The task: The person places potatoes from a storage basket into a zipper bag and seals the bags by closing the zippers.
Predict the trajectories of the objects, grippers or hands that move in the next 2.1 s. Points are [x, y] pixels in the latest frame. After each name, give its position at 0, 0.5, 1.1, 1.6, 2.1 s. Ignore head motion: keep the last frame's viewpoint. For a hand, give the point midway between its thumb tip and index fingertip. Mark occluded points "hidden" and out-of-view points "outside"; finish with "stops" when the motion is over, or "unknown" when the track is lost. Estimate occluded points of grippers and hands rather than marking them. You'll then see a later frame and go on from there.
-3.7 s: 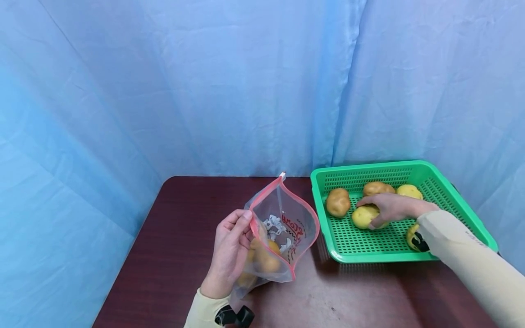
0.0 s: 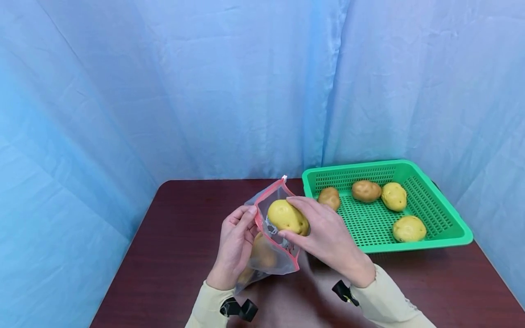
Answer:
smooth yellow potato: [286, 218] [277, 244] [270, 226] [273, 217] [281, 220]
left hand: [261, 208] [253, 206] [242, 204] [246, 207] [255, 209]
right hand: [288, 216] [311, 216] [299, 211] [289, 194] [320, 200]

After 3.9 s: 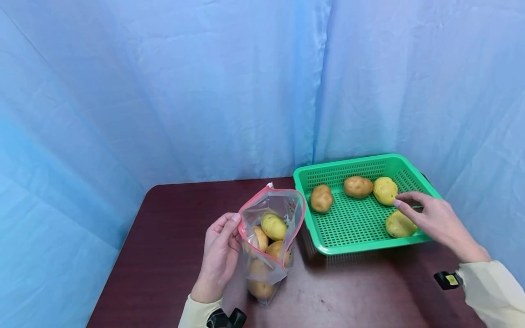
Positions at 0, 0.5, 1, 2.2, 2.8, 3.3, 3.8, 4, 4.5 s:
large yellow potato: [401, 224] [401, 224] [400, 225] [387, 224] [386, 224] [387, 223] [385, 209] [382, 202] [367, 200]
right hand: [397, 200] [397, 202] [394, 203] [382, 210] [381, 214] [379, 217] [382, 203] [380, 197] [367, 197]

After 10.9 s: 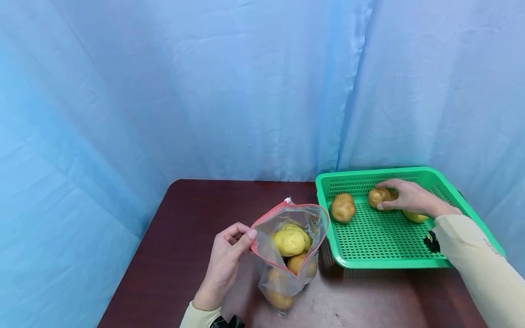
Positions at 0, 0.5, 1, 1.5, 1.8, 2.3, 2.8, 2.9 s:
oblong brown potato: [381, 198] [380, 203] [385, 192] [393, 186] [393, 189] [390, 198] [381, 204] [378, 204]
right hand: [378, 196] [374, 203] [378, 192] [386, 184] [388, 187] [387, 196] [381, 201] [376, 202]

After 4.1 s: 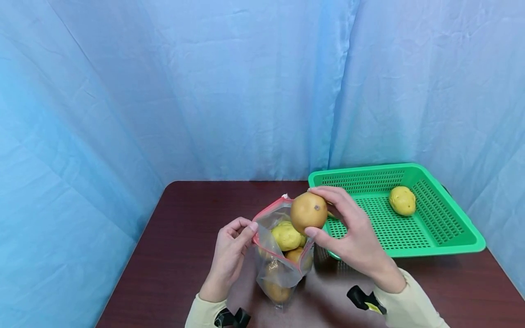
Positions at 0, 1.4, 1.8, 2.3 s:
smooth yellow potato: hidden [289, 227] [291, 228] [300, 232]
oblong brown potato: [309, 213] [288, 256] [284, 260] [282, 268]
left hand: [261, 226] [252, 225] [250, 222] [261, 226]
right hand: [311, 212] [323, 217] [308, 211] [325, 213]

